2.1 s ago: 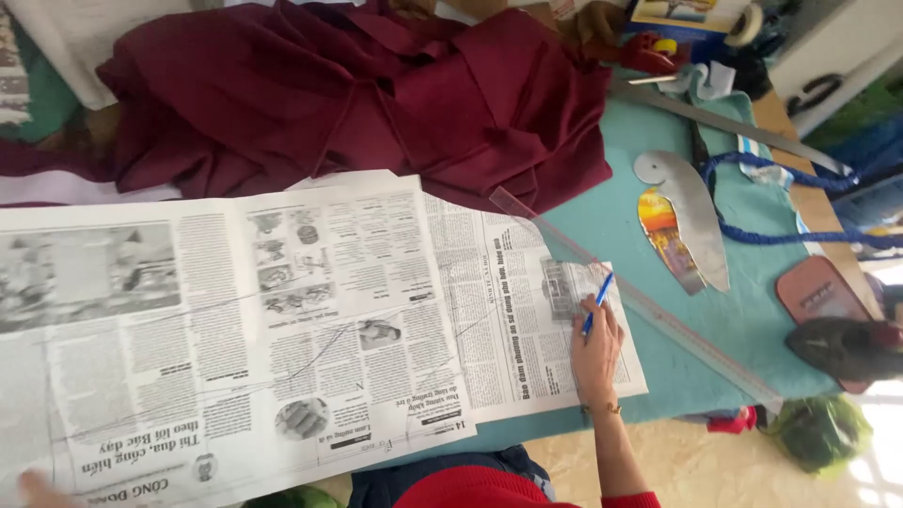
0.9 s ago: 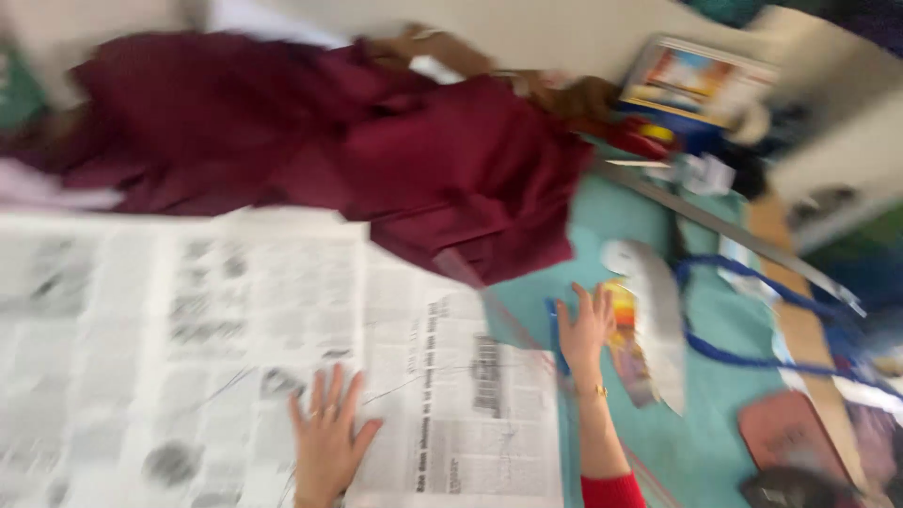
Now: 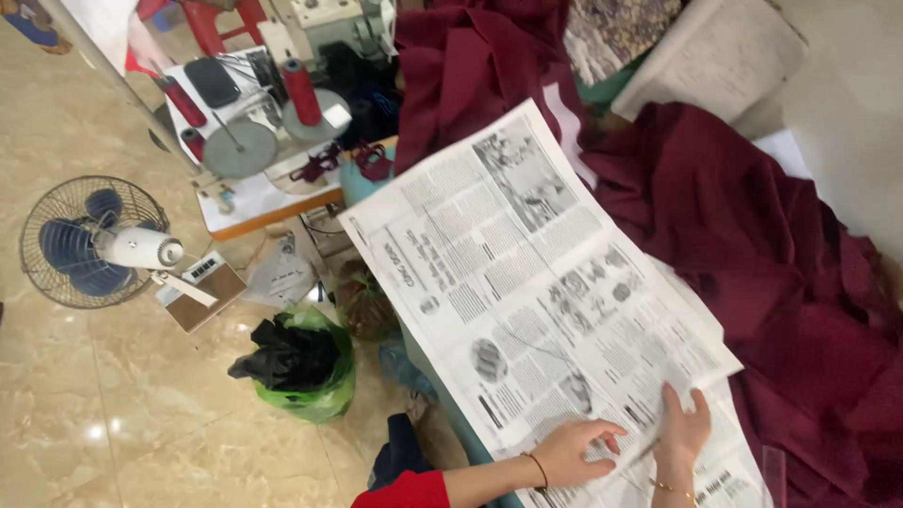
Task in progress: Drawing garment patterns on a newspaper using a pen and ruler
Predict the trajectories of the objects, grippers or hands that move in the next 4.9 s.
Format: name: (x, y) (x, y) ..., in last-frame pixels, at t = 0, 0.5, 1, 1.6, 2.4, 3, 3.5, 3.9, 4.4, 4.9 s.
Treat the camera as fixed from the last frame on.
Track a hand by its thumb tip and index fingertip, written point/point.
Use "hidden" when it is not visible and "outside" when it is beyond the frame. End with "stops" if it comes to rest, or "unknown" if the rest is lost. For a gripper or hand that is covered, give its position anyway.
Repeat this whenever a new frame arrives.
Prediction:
large newspaper sheet with drawn pattern: (543, 310) (636, 300) (660, 330) (613, 418) (692, 352) (692, 352) (669, 366) (677, 351) (682, 347) (656, 358)
large maroon fabric piece: (762, 282) (762, 282) (762, 282) (762, 282) (762, 282) (762, 282) (762, 282) (762, 282) (744, 277) (721, 257)
left hand: (612, 463)/(625, 435) (499, 343)/(503, 321) (504, 301)/(503, 284) (668, 268)/(687, 277) (612, 340)/(613, 349) (601, 323)/(604, 333) (587, 263)/(585, 235) (592, 274)/(596, 264) (589, 272)/(591, 266) (574, 266)/(577, 257)

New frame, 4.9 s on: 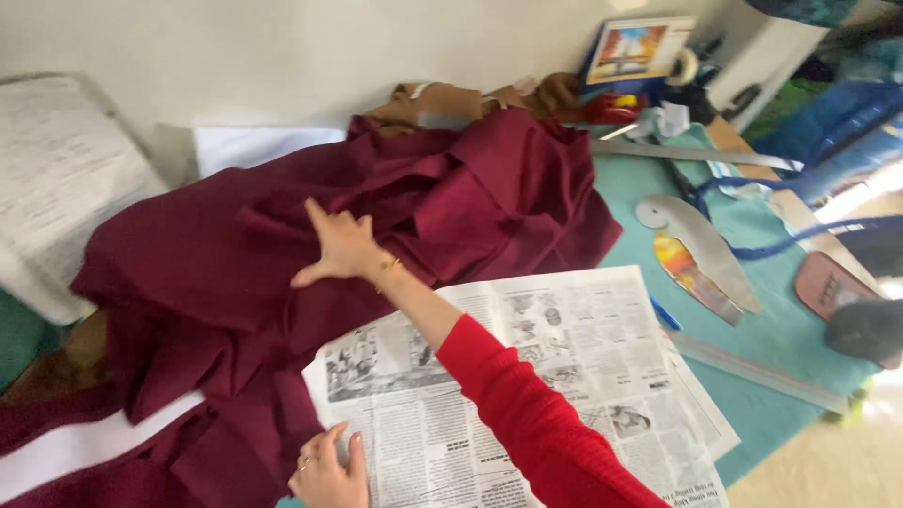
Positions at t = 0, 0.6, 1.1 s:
large maroon fabric piece: (367, 226) (373, 230) (485, 197)
right hand: (295, 288)/(309, 198) (361, 219)/(351, 208) (572, 93)/(588, 77)

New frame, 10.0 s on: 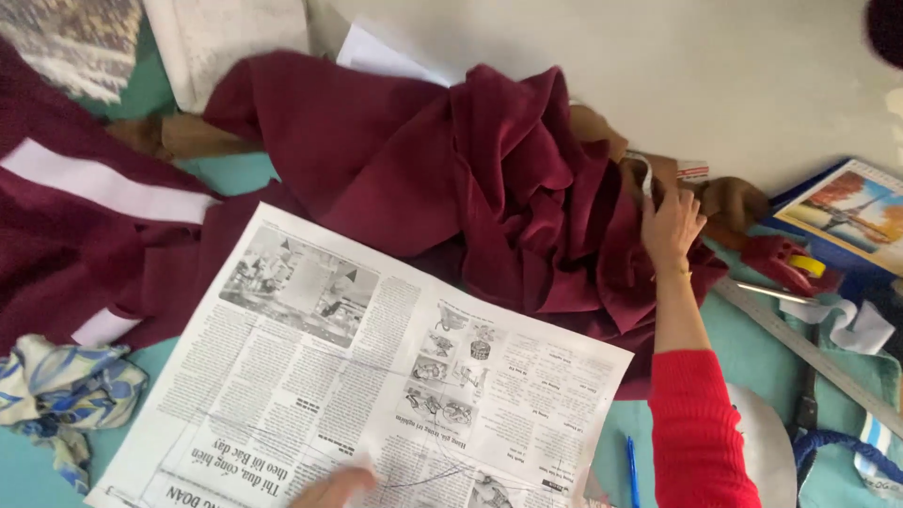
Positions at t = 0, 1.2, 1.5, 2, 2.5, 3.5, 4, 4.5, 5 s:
large newspaper sheet with drawn pattern: (370, 402) (370, 402) (370, 402) (370, 402) (370, 402) (359, 410) (288, 404) (291, 388) (294, 416)
white measuring tape: (645, 176) (809, 438) outside outside (492, 488) outside stops
left hand: outside/(364, 462) (378, 503)/(375, 447) (377, 487)/(376, 434) (384, 507)/(397, 474) outside (154, 374)/(149, 374) (81, 364)/(66, 365) (77, 362)/(61, 366) (404, 499)/(402, 438)
right hand: (649, 196)/(667, 190) outside/(873, 476) outside outside outside outside outside outside outside

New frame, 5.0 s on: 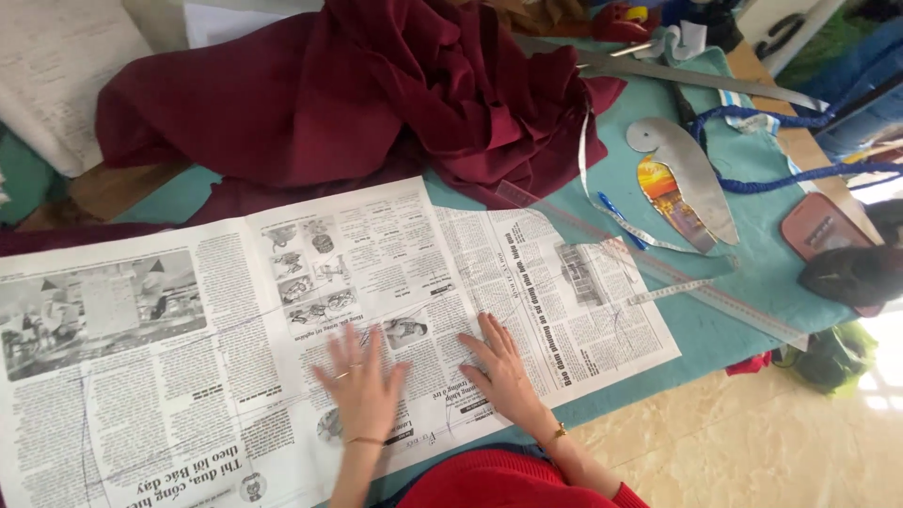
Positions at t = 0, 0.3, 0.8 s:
large newspaper sheet with drawn pattern: (261, 360) (264, 329) (264, 329)
left hand: (401, 360)/(369, 324) (435, 353)/(413, 311) (441, 367)/(434, 324)
right hand: (464, 365)/(459, 337) (579, 327)/(588, 300) (652, 277)/(655, 254)

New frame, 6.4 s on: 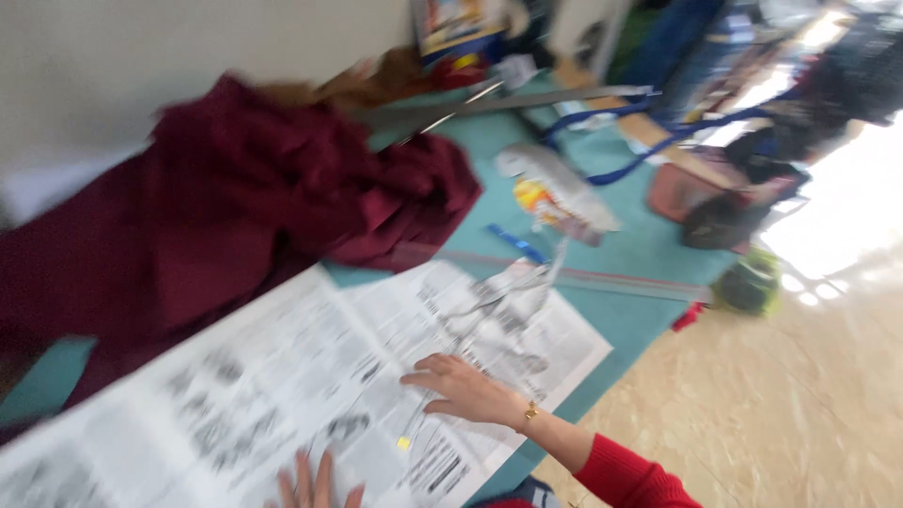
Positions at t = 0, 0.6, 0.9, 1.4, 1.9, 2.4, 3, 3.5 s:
right hand: (424, 409)/(402, 380) (423, 424)/(421, 411) (396, 426)/(405, 422) (278, 453)/(278, 437) (294, 459)/(294, 452) (282, 444)/(279, 443) (281, 443)/(264, 427) (276, 453)/(257, 433)

